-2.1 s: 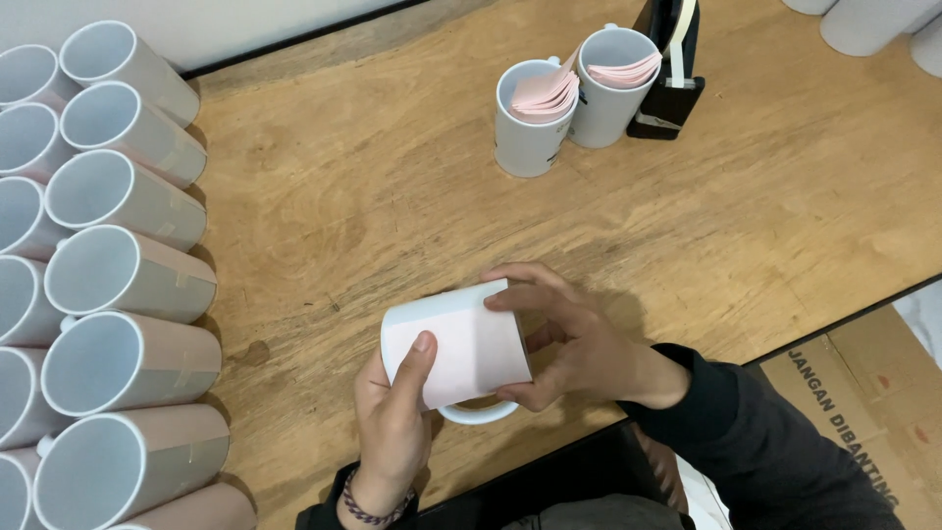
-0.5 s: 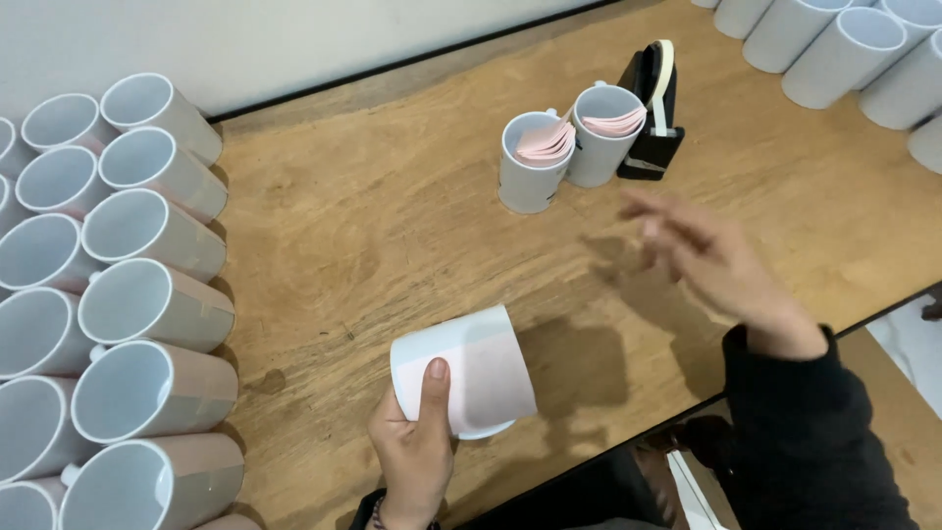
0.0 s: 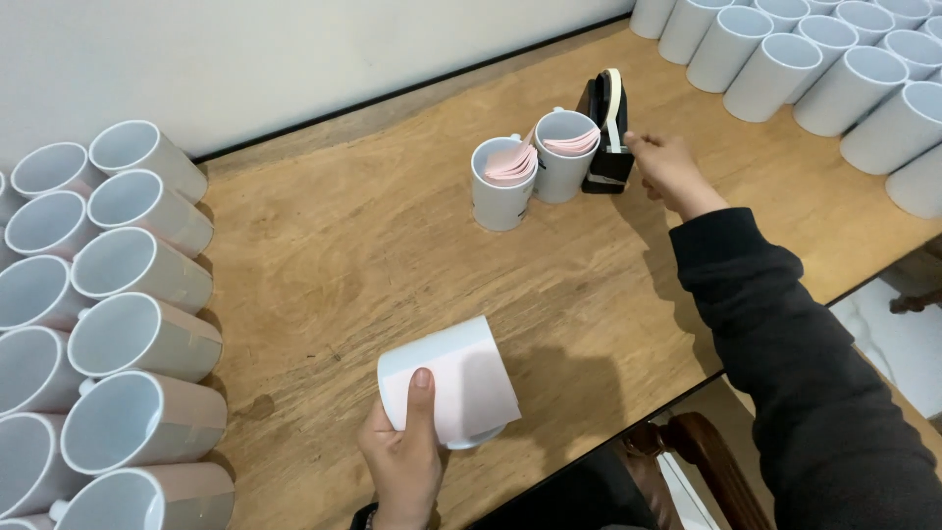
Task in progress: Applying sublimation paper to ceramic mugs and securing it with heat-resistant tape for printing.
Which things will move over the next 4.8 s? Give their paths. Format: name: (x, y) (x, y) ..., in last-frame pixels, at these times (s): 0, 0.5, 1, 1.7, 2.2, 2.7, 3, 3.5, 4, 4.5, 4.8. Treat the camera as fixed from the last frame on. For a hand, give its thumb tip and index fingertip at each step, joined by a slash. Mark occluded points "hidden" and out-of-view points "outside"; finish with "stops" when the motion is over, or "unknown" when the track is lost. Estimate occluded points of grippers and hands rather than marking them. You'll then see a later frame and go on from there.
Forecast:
white mug with pink paper: (446, 383) (445, 384) (448, 382) (450, 384) (451, 390) (454, 392) (458, 395) (452, 390) (502, 354) (503, 357) (471, 353)
piece of heat-resistant tape: hidden (619, 146) (618, 162) (468, 381) (461, 386) (466, 392) hidden hidden hidden hidden hidden
left hand: (423, 378)/(435, 381) (418, 380)/(437, 392) (423, 380)/(439, 391) (448, 403)/(452, 405) (449, 410)/(461, 410) (453, 419)/(456, 434) (460, 424)/(456, 431) (424, 382)/(448, 370) (488, 406)/(483, 378) (492, 417)/(480, 384) (462, 386)/(456, 370)
right hand: (629, 132)/(631, 141) (622, 143)/(625, 147) (619, 155)/(615, 180) (476, 382)/(472, 393) (464, 393)/(463, 388) (474, 406)/(485, 405) (475, 404)/(459, 388) (505, 440)/(479, 368) (545, 395)/(540, 304) (550, 396)/(547, 309) (607, 227)/(599, 195)

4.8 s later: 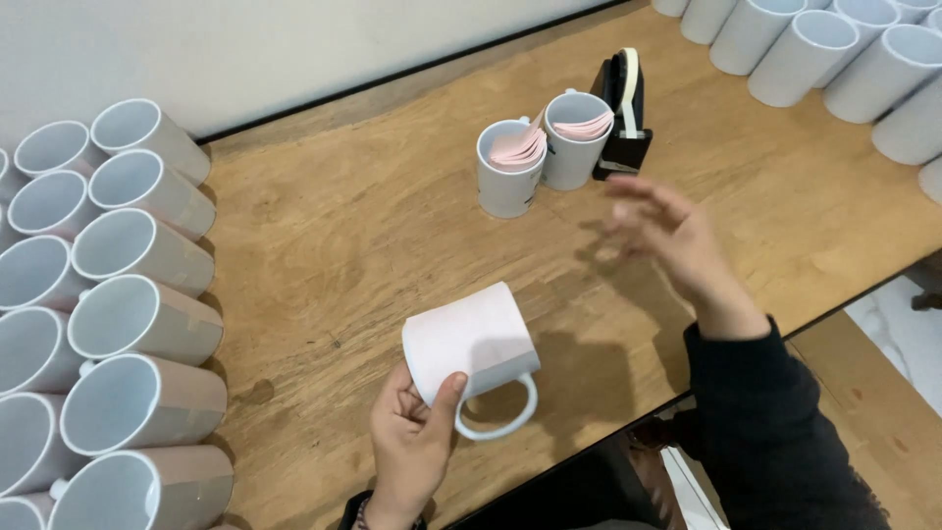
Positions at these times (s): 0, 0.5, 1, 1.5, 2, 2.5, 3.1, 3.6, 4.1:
white mug with pink paper: (469, 346) (458, 347) (459, 354) (461, 358) (448, 347) (451, 350) (449, 352) (450, 372) (503, 442)
piece of heat-resistant tape: hidden hidden (637, 122) (627, 150) (589, 244) (490, 395) (484, 391) hidden hidden
left hand: (459, 380)/(454, 362) (450, 382)/(442, 362) (448, 387)/(443, 355) (449, 391)/(440, 358) (448, 393)/(441, 385) (463, 402)/(442, 424) (458, 405)/(444, 390) (447, 412)/(441, 376) (477, 505)/(481, 436)
right hand: (616, 218)/(609, 184) (655, 121)/(644, 129) (636, 116)/(644, 123) (626, 146)/(629, 151) (601, 239)/(596, 245) (497, 406)/(514, 308) (487, 397)/(516, 378) (503, 406)/(501, 358) (548, 413)/(487, 416)

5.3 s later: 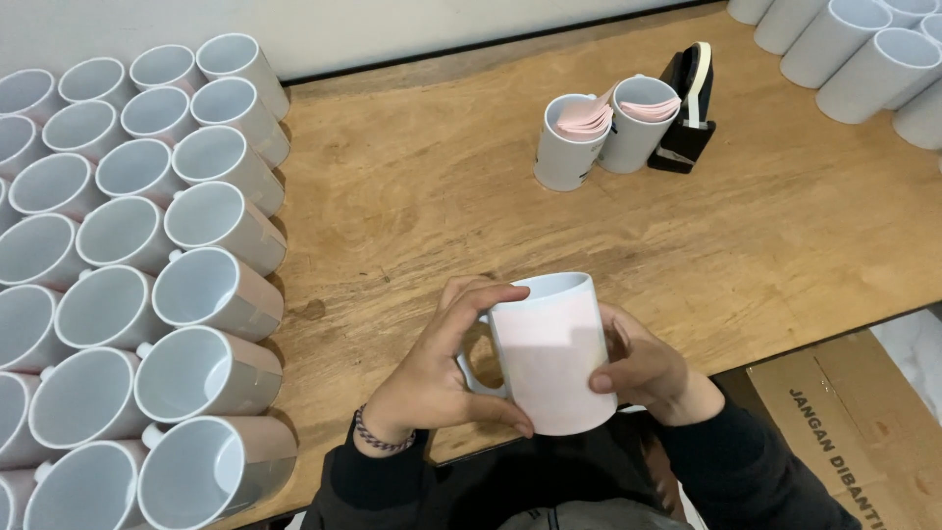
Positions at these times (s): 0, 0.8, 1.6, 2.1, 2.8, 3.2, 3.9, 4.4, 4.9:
white mug with pink paper: (552, 353) (348, 143) (252, 15) outside (358, 70) stops
white ceramic mug: (876, 74) (876, 74) (876, 74) (876, 74) (876, 74) (876, 74) (480, 120) (500, 125) (530, 266)
left hand: (527, 430)/(526, 295) (403, 204)/(352, 172) (331, 108)/(278, 89) (318, 100)/(267, 80) (268, 227)/(230, 221) (393, 261)/(389, 261) (471, 98)/(444, 135) (490, 137)/(481, 131) (562, 289)/(556, 257)
right hand: (592, 384)/(530, 307) (372, 198)/(392, 129) (305, 101)/(300, 43) (291, 88)/(294, 29) (263, 211)/(262, 192) (397, 236)/(378, 219) (470, 163)/(508, 115) (489, 160)/(524, 104) (557, 288)/(554, 239)

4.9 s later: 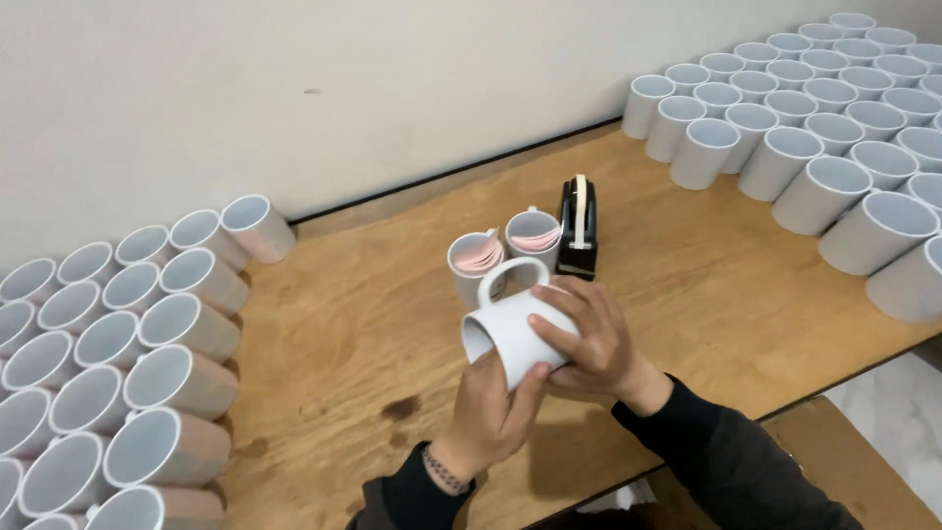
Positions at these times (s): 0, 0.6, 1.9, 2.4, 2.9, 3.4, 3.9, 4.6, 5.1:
white ceramic mug: (518, 333) (513, 425) (657, 397) (642, 347) (668, 337) (745, 322) (807, 296) (635, 361) (725, 366)
pink sublimation paper sheet: hidden (592, 218) (567, 399) (570, 408) (563, 418) (565, 419) (564, 413) (569, 421) (561, 436)
left hand: (537, 369)/(535, 336) (467, 375)/(494, 354) (543, 430)/(554, 397) (555, 414)/(569, 381) (537, 412)/(555, 389) (538, 418)/(552, 400) (534, 413)/(548, 412) (553, 424)/(570, 395) (544, 434)/(546, 399)
right hand: (534, 365)/(533, 320) (608, 211)/(616, 215) (596, 421)/(595, 373) (592, 430)/(613, 391) (585, 450)/(615, 388) (599, 457)/(613, 389) (592, 450)/(614, 390) (606, 462)/(625, 393) (766, 210)/(763, 217)

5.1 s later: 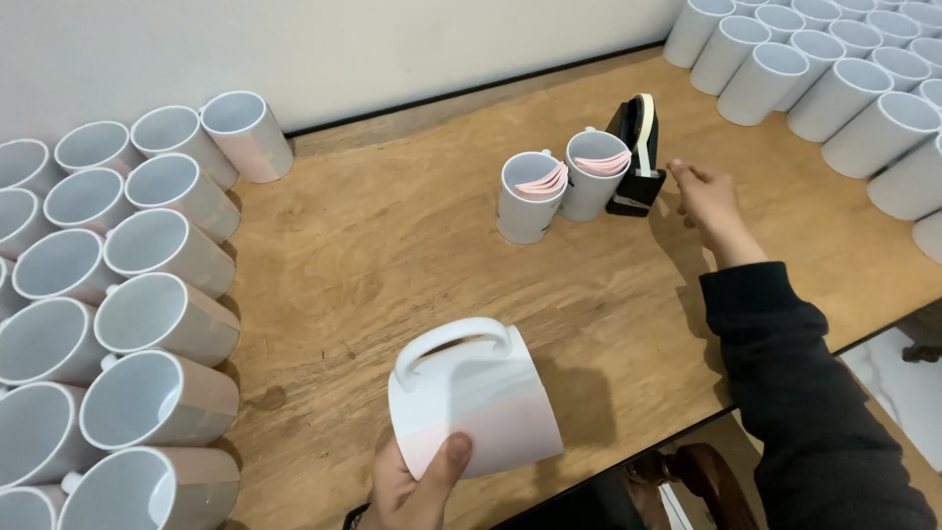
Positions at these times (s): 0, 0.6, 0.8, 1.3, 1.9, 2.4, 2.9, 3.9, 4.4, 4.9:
white ceramic mug: (473, 405) (474, 406) (476, 409) (472, 412) (474, 425) (465, 430) (465, 432) (479, 421) (495, 406) (507, 372)
pink sublimation paper sheet: (481, 436) (482, 438) (484, 440) (480, 444) (487, 456) (474, 464) (465, 465) (485, 448) (497, 416) (507, 379)
piece of heat-resistant tape: hidden (651, 164) (646, 177) (642, 188) (587, 345) (496, 424) (497, 425) (482, 406) (493, 373) (510, 329)
left hand: (458, 439)/(465, 396) (465, 441)/(485, 396) (465, 444)/(480, 394) (460, 446)/(481, 395) (470, 458)/(501, 428) (465, 457)/(495, 418) (471, 461)/(505, 436) (459, 442)/(477, 397) (472, 408)/(487, 368) (492, 429)/(476, 388)
right hand: (674, 159)/(674, 167) (655, 159)/(655, 161) (647, 170)/(654, 175) (643, 181)/(637, 196) (590, 350)/(586, 352) (501, 432)/(499, 441) (508, 427)/(502, 428) (507, 481)/(517, 385) (538, 454)/(535, 369) (556, 429)/(562, 323)

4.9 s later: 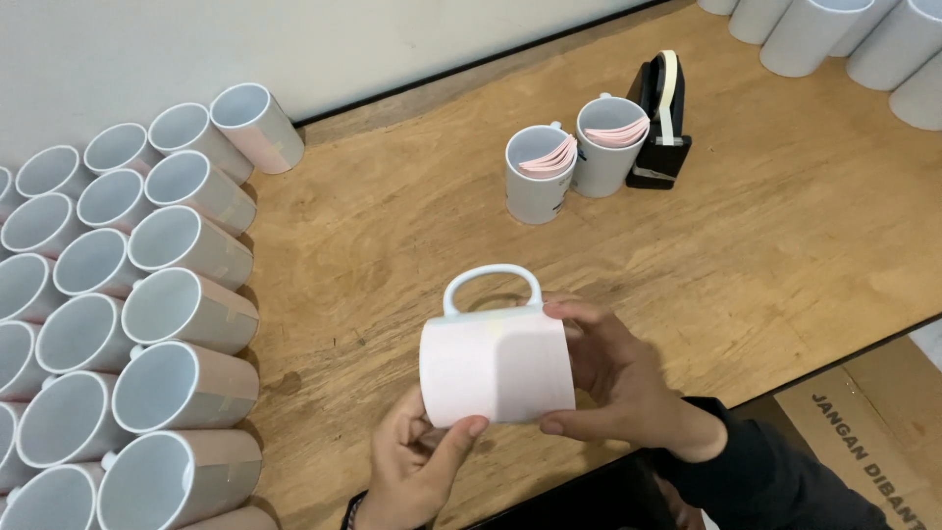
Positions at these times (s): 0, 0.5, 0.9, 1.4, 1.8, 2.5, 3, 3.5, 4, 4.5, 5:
white ceramic mug: (496, 365) (497, 369) (488, 366) (494, 372) (493, 374) (451, 355) (434, 356) (444, 358) (442, 363) (444, 364) (449, 364)
pink sublimation paper sheet: (496, 372) (497, 372) (488, 366) (494, 372) (493, 376) (449, 351) (434, 351) (444, 353) (442, 358) (446, 365) (457, 366)
piece of heat-resistant tape: (499, 321) (493, 320) (478, 322) (487, 325) (487, 330) hidden hidden hidden hidden hidden hidden
piece of heat-resistant tape: hidden hidden hidden hidden hidden hidden (667, 131) (659, 158) (657, 190) (505, 423) (496, 403)
left hand: (483, 423)/(470, 379) (490, 426)/(478, 401) (472, 417)/(473, 381) (473, 433)/(479, 387) (473, 436)/(479, 389) (430, 414)/(430, 395) (413, 414)/(420, 363) (424, 414)/(428, 369) (422, 422)/(431, 374) (440, 427)/(449, 393) (459, 431)/(448, 449)
right hand: (543, 426)/(549, 316) (547, 427)/(542, 317) (562, 408)/(528, 302) (561, 415)/(539, 310) (559, 420)/(537, 320) (680, 136)/(678, 140) (670, 131)/(673, 131) (656, 158)/(668, 163) (653, 187)/(660, 198) (517, 435)/(555, 333) (504, 408)/(502, 401)

